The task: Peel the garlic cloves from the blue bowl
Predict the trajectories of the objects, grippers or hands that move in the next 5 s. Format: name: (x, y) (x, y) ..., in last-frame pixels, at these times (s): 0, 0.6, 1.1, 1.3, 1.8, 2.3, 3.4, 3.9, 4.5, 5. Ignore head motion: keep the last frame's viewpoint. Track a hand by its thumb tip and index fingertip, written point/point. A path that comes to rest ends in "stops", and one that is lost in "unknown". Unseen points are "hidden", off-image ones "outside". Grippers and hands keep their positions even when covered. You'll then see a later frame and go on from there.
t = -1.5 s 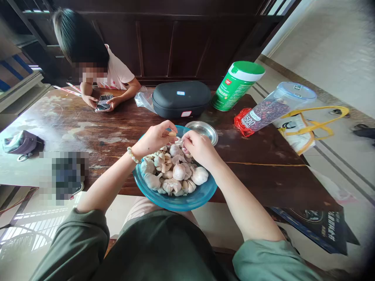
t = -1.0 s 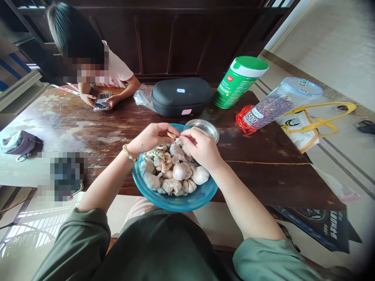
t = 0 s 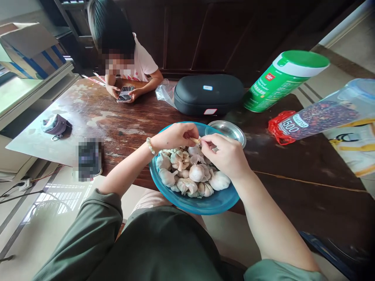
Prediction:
left hand: (197, 145)/(197, 141) (197, 144)/(199, 141) (202, 143)/(203, 137) (201, 143)/(202, 138) (203, 147)/(198, 140) (204, 138)/(193, 136) (197, 139)/(199, 133) (195, 147)/(197, 144) (199, 132)/(192, 134) (201, 131)/(192, 137)
right hand: (204, 142)/(199, 144) (202, 142)/(199, 143) (203, 140)/(200, 139) (203, 141)/(199, 141) (202, 142)/(202, 146) (210, 138)/(207, 140) unknown

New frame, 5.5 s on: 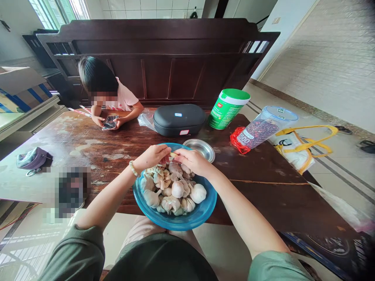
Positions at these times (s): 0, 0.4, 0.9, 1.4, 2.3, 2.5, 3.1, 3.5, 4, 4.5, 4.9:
small garlic clove: (173, 155) (174, 154) (175, 156) (173, 155) (171, 151) (171, 150) (171, 154) (173, 158) (174, 156) (175, 155) (180, 153)
left hand: (173, 150)/(169, 158) (172, 148)/(171, 150) (175, 149)/(169, 157) (173, 146)/(168, 150) (175, 151)/(169, 151) (174, 150)/(169, 151) (175, 153)/(170, 154) (176, 158)/(170, 151) (177, 158)/(172, 156) (175, 154)/(169, 154) (173, 152)/(169, 152)
right hand: (175, 157)/(172, 158) (175, 156)/(172, 157) (176, 159)/(172, 156) (176, 157)/(174, 157) (182, 154)/(179, 157) (189, 153)/(191, 159) (176, 156)/(175, 158) (173, 156)/(177, 161) (172, 152)/(178, 160) (170, 149)/(177, 157) (176, 145)/(180, 155)

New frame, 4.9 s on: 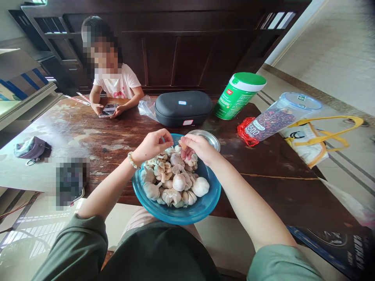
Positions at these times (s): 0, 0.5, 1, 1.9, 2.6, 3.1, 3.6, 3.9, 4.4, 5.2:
small garlic clove: (183, 144) (176, 144) (175, 142) (180, 146) (172, 141) (171, 144) (171, 147) (175, 145) (174, 146) (172, 146)
left hand: (174, 144)/(170, 143) (175, 144)/(174, 144) (175, 142)/(173, 143) (176, 139)/(173, 141) (169, 136)/(166, 139) (169, 138)/(165, 142) (172, 141)/(168, 144) (178, 148)/(177, 141) (176, 155)/(177, 143) (174, 154)/(177, 144)
right hand: (178, 136)/(183, 147) (173, 138)/(180, 147) (173, 139)/(177, 147) (175, 137)/(178, 148) (177, 142)/(175, 143) (176, 146)/(174, 148) (178, 150)/(178, 153) (178, 148)/(179, 151) (181, 147)/(181, 149) (178, 145)/(179, 146)

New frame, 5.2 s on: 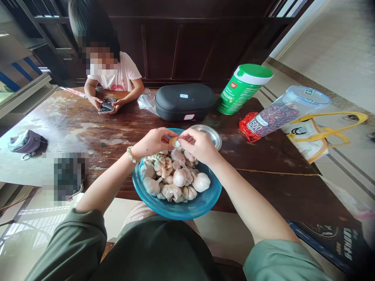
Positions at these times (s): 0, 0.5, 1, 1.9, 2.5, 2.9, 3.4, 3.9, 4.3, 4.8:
left hand: (175, 149)/(178, 138) (176, 149)/(179, 139) (178, 141)/(173, 133) (178, 137)/(174, 136) (179, 143)/(177, 142) (177, 138)/(174, 137) (177, 137)/(175, 136) (180, 140)/(177, 140) (179, 144)/(179, 146) (176, 142)/(181, 139)
right hand: (180, 140)/(181, 141) (188, 135)/(187, 138) (179, 141)/(176, 143) (179, 141)/(176, 144) (179, 143)/(178, 149) (177, 144)/(175, 146) (178, 143)/(176, 146) (180, 143)/(179, 149) (179, 144)/(179, 151) (178, 144)/(177, 145)

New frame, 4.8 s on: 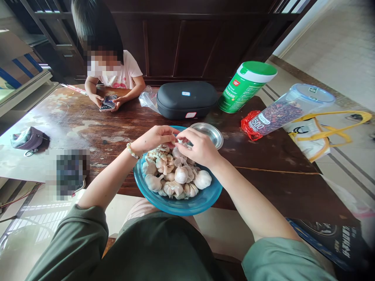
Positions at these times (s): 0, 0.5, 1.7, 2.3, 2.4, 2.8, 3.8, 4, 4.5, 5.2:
left hand: (178, 139)/(183, 137) (177, 138)/(180, 135) (174, 132)/(177, 128) (178, 136)/(181, 132) (178, 136)/(181, 132) (178, 136)/(182, 132) (178, 141)/(182, 131) (179, 142)/(181, 131) (182, 142)/(181, 128) (180, 142)/(179, 130)

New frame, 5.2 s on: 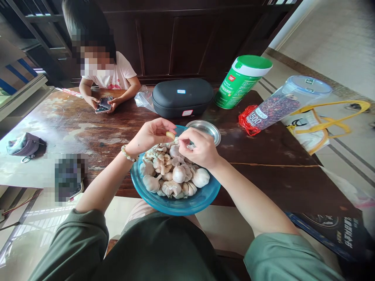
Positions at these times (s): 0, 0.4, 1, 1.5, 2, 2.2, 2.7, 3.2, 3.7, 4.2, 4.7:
small garlic clove: (171, 135) (170, 133) (168, 137) (174, 136) (174, 135) (175, 135) (196, 125) (204, 132) hidden hidden hidden
whole white garlic bulb: (179, 174) (179, 174) (179, 174) (179, 174) (179, 174) (179, 174) (179, 174) (179, 174) (179, 174) (178, 160) (171, 137)
left hand: (175, 141)/(174, 129) (174, 138)/(173, 129) (174, 141)/(171, 137) (173, 142)/(175, 132) (176, 140)/(174, 134) (176, 141)/(174, 135) (173, 139)/(173, 139) (170, 139)/(173, 141) (170, 140)/(173, 141) (175, 138)/(177, 139) (177, 147)/(179, 134)
right hand: (182, 140)/(180, 144) (186, 140)/(187, 142) (169, 145)/(176, 143) (176, 141)/(179, 139) (175, 140)/(175, 137) (176, 140)/(174, 137) (195, 127)/(195, 125) (204, 134)/(201, 132) (192, 150)/(189, 148) (174, 162)/(175, 156) (179, 130)/(181, 136)

